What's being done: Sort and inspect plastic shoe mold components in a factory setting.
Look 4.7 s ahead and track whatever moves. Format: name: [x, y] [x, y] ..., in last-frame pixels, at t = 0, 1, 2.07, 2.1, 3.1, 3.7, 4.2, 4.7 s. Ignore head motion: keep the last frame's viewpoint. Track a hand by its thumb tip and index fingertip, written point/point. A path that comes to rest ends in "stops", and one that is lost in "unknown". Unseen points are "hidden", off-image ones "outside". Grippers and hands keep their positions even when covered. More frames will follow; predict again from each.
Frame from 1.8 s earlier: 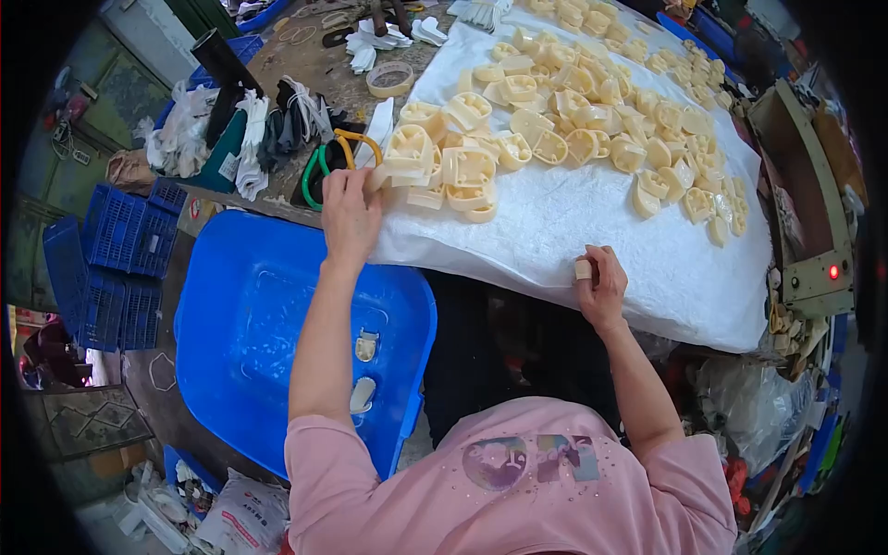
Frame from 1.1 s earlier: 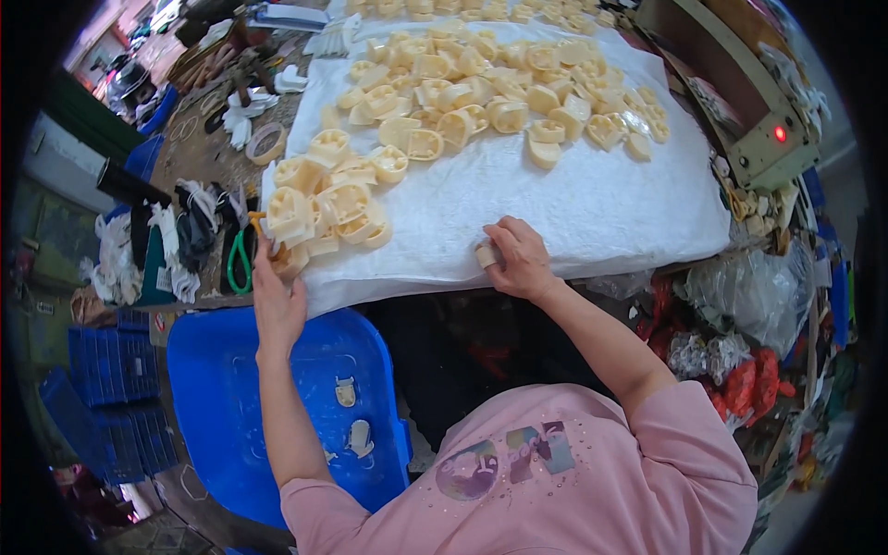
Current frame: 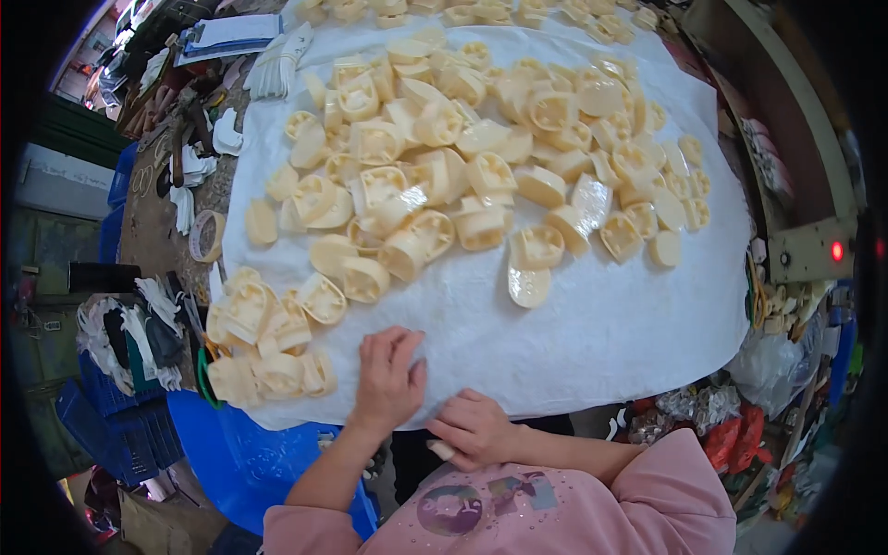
cream plastic heel: [529, 284] hidden [527, 272] [529, 273] [566, 341] stops
cream plastic heel: hidden hidden hidden hidden hidden [588, 301] [571, 285] [574, 285]
cream plastic heel: hidden hidden hidden hidden hidden [531, 283] [533, 263] [525, 281]
cream plastic heel: [365, 279] [365, 279] [365, 279] [365, 279] [401, 277] [391, 283] stops
left hand: [415, 363]/[418, 334] [419, 362]/[417, 337] [431, 343]/[426, 313] [432, 341]/[426, 308] [390, 280]/[382, 251] [507, 288]/[515, 261] [516, 288]/[519, 272] [409, 261]/[423, 246]
right hand: [433, 441]/[430, 423] [455, 223]/[432, 198] [553, 272]/[555, 256] [551, 268]/[555, 256] [512, 254]/[515, 225] [604, 312]/[598, 313] [587, 294]/[597, 267] [570, 261]/[573, 227]

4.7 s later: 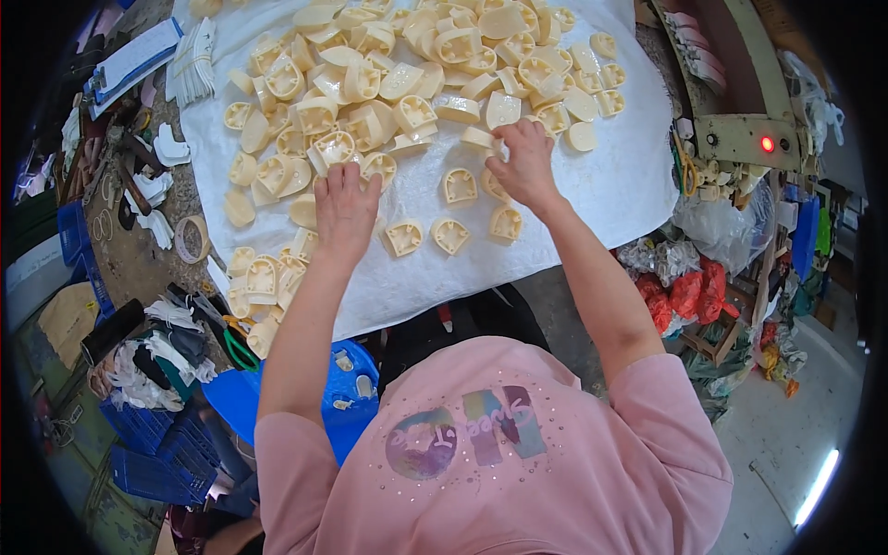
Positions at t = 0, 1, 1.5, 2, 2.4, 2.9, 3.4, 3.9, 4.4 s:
glossy cream plastic heel: [333, 150] [336, 151] [343, 161] [343, 166] [343, 166] [366, 191] [358, 211] [358, 211] hidden
cream plastic heel: [304, 211] [304, 211] [304, 211] [304, 211] [304, 211] [304, 211] [304, 211] [333, 220] [365, 231]
left hand: [364, 197]/[372, 182] [330, 192]/[332, 170] [376, 206]/[377, 189] [391, 213]/[390, 210] [336, 186]/[318, 178] [372, 214]/[370, 208] [354, 253]/[359, 234] [310, 216]/[314, 208] [359, 253]/[354, 247]
right hand: [493, 162]/[491, 136] [413, 144]/[417, 148] [455, 200]/[442, 189] [434, 133]/[420, 104] [445, 135]/[441, 111] [468, 119]/[466, 108] [469, 170]/[460, 150] [353, 182]/[357, 181] [391, 160]/[381, 165]

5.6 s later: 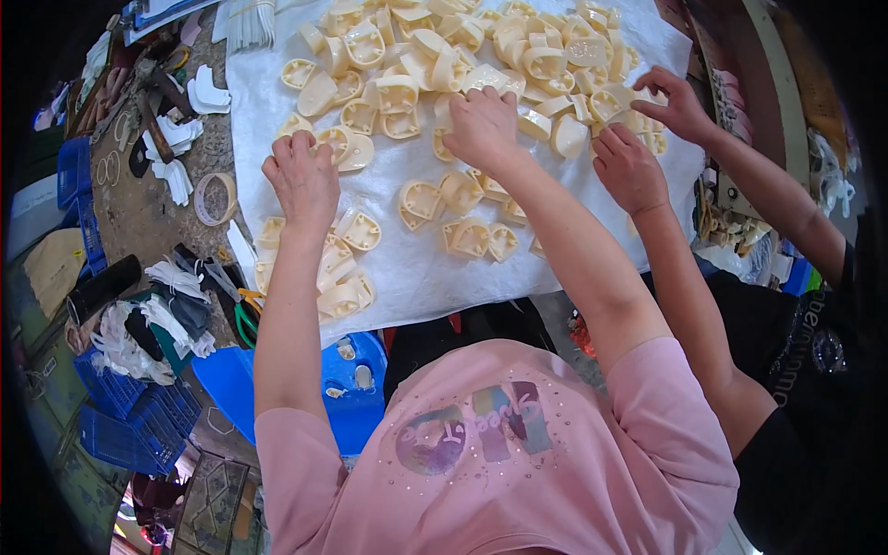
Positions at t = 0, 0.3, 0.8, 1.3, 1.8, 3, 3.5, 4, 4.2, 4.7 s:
left hand: [326, 168]/[324, 155] [346, 189]/[340, 172] [494, 257]/[500, 246] [444, 168]/[462, 149] [449, 127]/[449, 127] [385, 176]/[374, 166] [344, 161]/[340, 139] [339, 172]/[337, 151] [341, 177]/[338, 160] [390, 201]/[397, 171]
right hand: [456, 135]/[458, 115] [535, 178]/[547, 159] [557, 255]/[569, 233] [544, 160]/[553, 142] [536, 157]/[536, 143] [477, 104]/[482, 106] [467, 105]/[473, 108] [547, 176]/[530, 149] [519, 149]/[500, 120] [418, 116]/[413, 110]

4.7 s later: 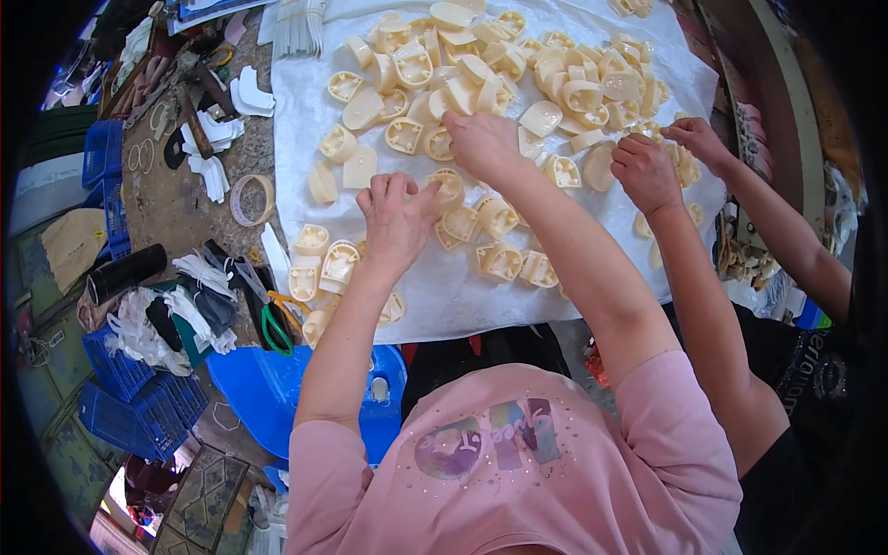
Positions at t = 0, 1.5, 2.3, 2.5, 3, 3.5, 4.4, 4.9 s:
cream plastic heel: hidden [402, 179] [398, 179] [398, 179] [396, 170] [403, 180] [452, 181] [452, 181]
left hand: [426, 221]/[436, 192] [387, 170]/[375, 161] [324, 188]/[312, 172] [325, 189]/[311, 179] [313, 150]/[308, 148] [342, 161]/[348, 141] [335, 104]/[337, 98] [420, 213]/[431, 204]
right hand: [459, 140]/[454, 134] [482, 189]/[478, 177] [456, 142]/[433, 128] [426, 139]/[421, 135] [420, 176]/[418, 172] [438, 195]/[418, 183] [551, 128]/[552, 120] [556, 217]/[551, 202]

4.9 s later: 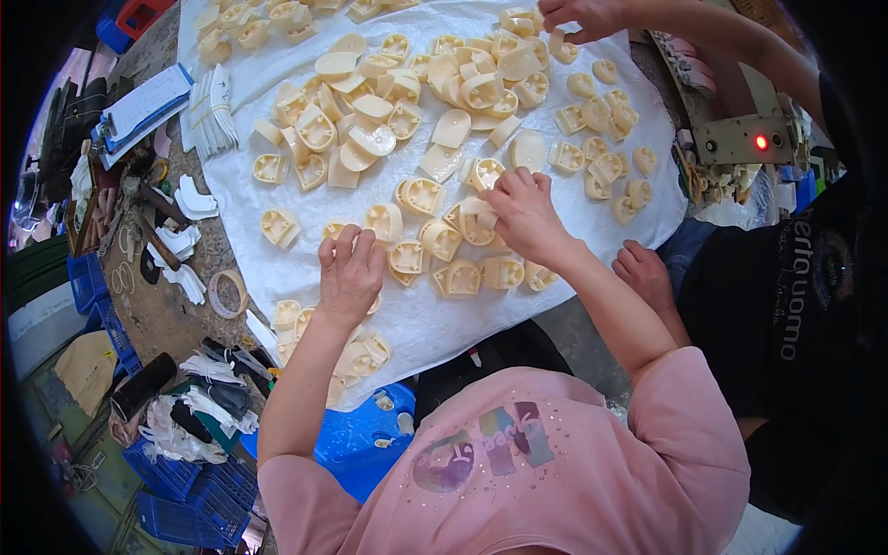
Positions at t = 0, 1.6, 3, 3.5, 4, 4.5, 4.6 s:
cream plastic heel: [526, 151] [526, 151] [524, 174] [531, 167] [531, 167] [530, 174] hidden
left hand: [371, 260]/[377, 249] [440, 163]/[440, 160] [428, 197]/[429, 174] [422, 195]/[423, 174] [412, 198]/[411, 177] [400, 210]/[399, 190] [398, 207]/[397, 186]
right hand: [500, 218]/[490, 206] [571, 210]/[578, 196] [533, 177]/[529, 152] [557, 152]/[560, 131] [575, 214]/[567, 190] [542, 168]/[535, 165] [544, 161]/[537, 157]

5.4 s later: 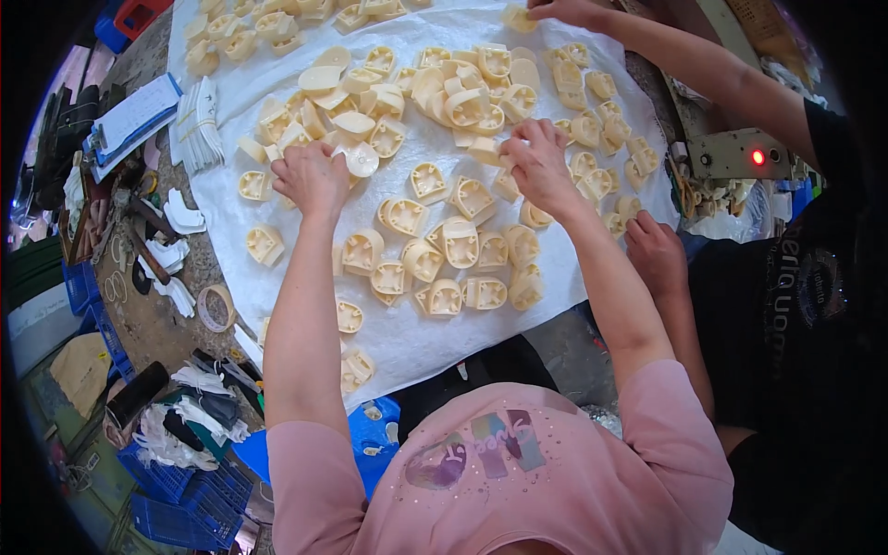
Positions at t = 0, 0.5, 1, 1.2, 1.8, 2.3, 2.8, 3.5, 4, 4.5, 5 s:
left hand: [339, 159]/[326, 153] [387, 193]/[383, 189] [389, 189]/[372, 167] [384, 193]/[369, 172] [377, 201]/[371, 189] [406, 241]/[410, 230] [348, 145]/[354, 129] [365, 195]/[363, 179] [306, 177]/[305, 166] [312, 166]/[310, 155] [309, 180]/[306, 165]
right hand: [517, 166]/[505, 159] [530, 203]/[517, 180] [426, 147]/[405, 132] [422, 171]/[399, 158] [457, 167]/[447, 154] [451, 173]/[430, 157] [401, 144]/[410, 132] [411, 152]/[409, 137] [370, 145]/[377, 129] [349, 140]/[360, 132] [428, 171]/[405, 157]

